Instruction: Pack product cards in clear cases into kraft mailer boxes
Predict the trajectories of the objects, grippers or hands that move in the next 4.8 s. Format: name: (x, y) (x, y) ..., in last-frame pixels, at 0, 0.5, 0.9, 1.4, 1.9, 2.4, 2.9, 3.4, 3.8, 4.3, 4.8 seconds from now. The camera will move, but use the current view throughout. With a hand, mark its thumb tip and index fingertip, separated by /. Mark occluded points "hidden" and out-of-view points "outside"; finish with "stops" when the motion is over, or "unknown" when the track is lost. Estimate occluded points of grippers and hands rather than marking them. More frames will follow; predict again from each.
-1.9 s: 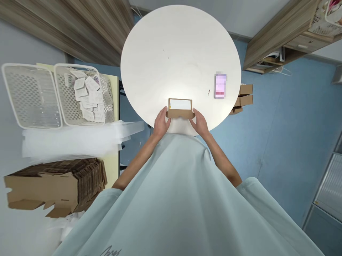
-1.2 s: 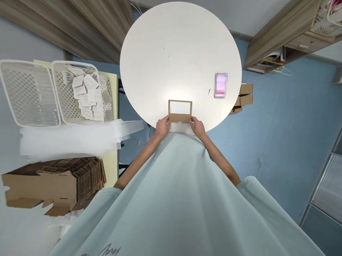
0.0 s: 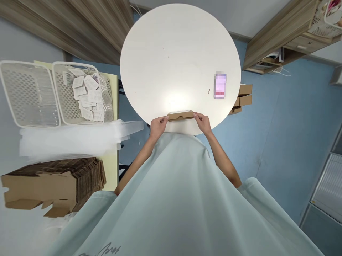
kraft mailer box with white label: (181, 115) (180, 115) (180, 115) (180, 114) (182, 119) (184, 126) (191, 139) (214, 145) (246, 139) (259, 125) (267, 100)
left hand: (167, 117)/(169, 119) (169, 118)/(168, 114) (169, 118)/(169, 113) (170, 116)/(168, 113) (172, 126)/(171, 121) (176, 132)/(174, 131) (182, 149)/(179, 145) (205, 153)/(200, 149) (242, 145)/(233, 142) (259, 131)/(248, 129) (259, 105)/(254, 104)
right hand: (193, 113)/(190, 115) (191, 114)/(190, 110) (191, 114)/(190, 110) (190, 113)/(190, 110) (192, 124)/(194, 119) (193, 130)/(195, 130) (204, 151)/(206, 146) (228, 159)/(226, 153) (261, 151)/(256, 147) (276, 132)/(269, 131) (282, 103)/(277, 107)

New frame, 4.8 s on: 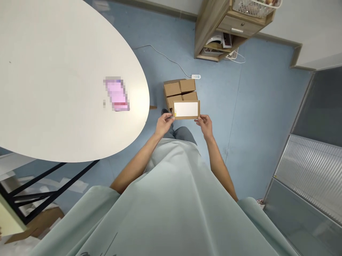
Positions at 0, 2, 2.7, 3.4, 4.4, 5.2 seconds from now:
kraft mailer box with white label: (186, 110) (172, 88) (172, 88) (172, 88) hidden hidden
left hand: (175, 118)/(172, 116) (172, 102)/(172, 99) (186, 115)/(187, 117) (115, 199)/(112, 209) outside outside
right hand: (197, 115)/(199, 116) (185, 99)/(185, 98) (198, 106)/(197, 106) (137, 165)/(144, 159) outside outside

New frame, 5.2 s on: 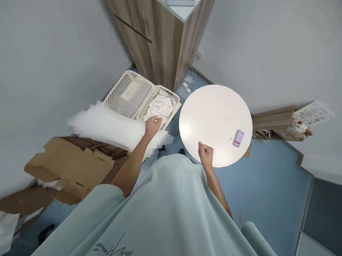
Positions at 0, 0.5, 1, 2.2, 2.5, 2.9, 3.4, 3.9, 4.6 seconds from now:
white product card with purple press-on nails: hidden hidden (169, 111) (214, 149) (213, 148) (211, 147) (209, 150) (207, 148) (209, 148)
left hand: (160, 120)/(159, 123) (163, 114)/(161, 114) (165, 113)/(164, 114) (218, 145)/(209, 144) (216, 144)/(206, 143) (214, 143)/(205, 143) (214, 148)/(211, 139) (211, 147)/(206, 136) (210, 145)/(206, 137)
right hand: (199, 141)/(207, 154) (199, 144)/(203, 159) (198, 139)/(204, 151) (219, 152)/(211, 151) (219, 152)/(212, 153) (218, 152)/(212, 152) (215, 154)/(207, 155) (205, 152)/(205, 155) (216, 153)/(213, 155)

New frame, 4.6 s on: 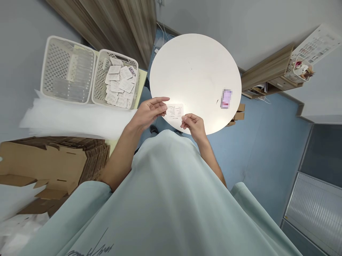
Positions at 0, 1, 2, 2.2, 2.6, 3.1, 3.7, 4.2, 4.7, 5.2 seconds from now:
white product card with purple press-on nails: (174, 112) (173, 112) (177, 114) (177, 113) (178, 112) (180, 111) (172, 108) (167, 108) stops
left hand: (169, 107)/(169, 100) (178, 105)/(172, 99) (175, 112)/(173, 109) (173, 112)/(170, 106) (174, 114)/(172, 107) (184, 120)/(181, 109) (176, 115)/(169, 101) (160, 110)/(163, 106) (148, 112)/(151, 106) (114, 106)/(116, 99)
right hand: (181, 115)/(183, 120) (172, 113)/(175, 118) (181, 110)/(181, 113) (183, 109)/(184, 109) (185, 106)/(185, 106) (187, 105)/(187, 105) (177, 108)/(178, 111) (172, 109)/(172, 108) (169, 110)/(170, 109) (137, 102)/(138, 103)

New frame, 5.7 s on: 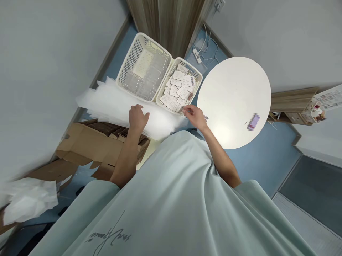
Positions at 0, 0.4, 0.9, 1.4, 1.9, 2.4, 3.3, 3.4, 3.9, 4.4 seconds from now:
clear hinged plastic case: hidden hidden hidden hidden (222, 114) (240, 130) (238, 141) (236, 141) (231, 140) (230, 138)
left hand: (150, 113)/(145, 108) (144, 99)/(141, 95) (137, 83)/(142, 83) (137, 75)/(141, 77) (225, 116)/(215, 110) (245, 136)/(236, 128) (245, 150)/(237, 134) (243, 151)/(235, 135) (238, 149)/(231, 133) (236, 146)/(231, 132)
right hand: (183, 110)/(182, 110) (181, 112)/(181, 112) (186, 119)/(185, 120) (193, 123)/(191, 122) (222, 125)/(224, 118) (233, 135)/(238, 126) (235, 149)/(236, 131) (232, 149)/(235, 132) (227, 148)/(229, 131) (227, 146)/(229, 130)

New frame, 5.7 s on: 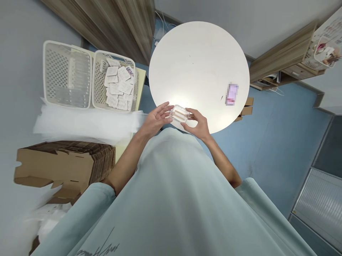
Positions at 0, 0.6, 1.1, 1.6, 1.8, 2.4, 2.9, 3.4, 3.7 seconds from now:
white product card with purple press-on nails: (168, 107) (168, 107) (168, 107) (168, 107) (168, 107) (168, 107) (167, 108) (173, 111) (187, 108)
clear hinged plastic case: (180, 114) (176, 119) (175, 124) (181, 119) (180, 119) (153, 118) (134, 123) (146, 120) (167, 117)
left hand: (174, 119)/(172, 103) (178, 129)/(178, 110) (176, 134)/(180, 116) (178, 127)/(178, 111) (178, 123)/(177, 110) (151, 118)/(149, 112) (128, 124)/(128, 119) (141, 120)/(142, 114) (164, 117)/(164, 111)
right hand: (179, 124)/(183, 108) (174, 131)/(174, 113) (179, 132)/(176, 118) (187, 111)/(186, 110) (186, 111)/(184, 109) (170, 108)/(173, 105) (167, 111)/(169, 105) (176, 110)/(177, 109) (190, 107)/(193, 106)

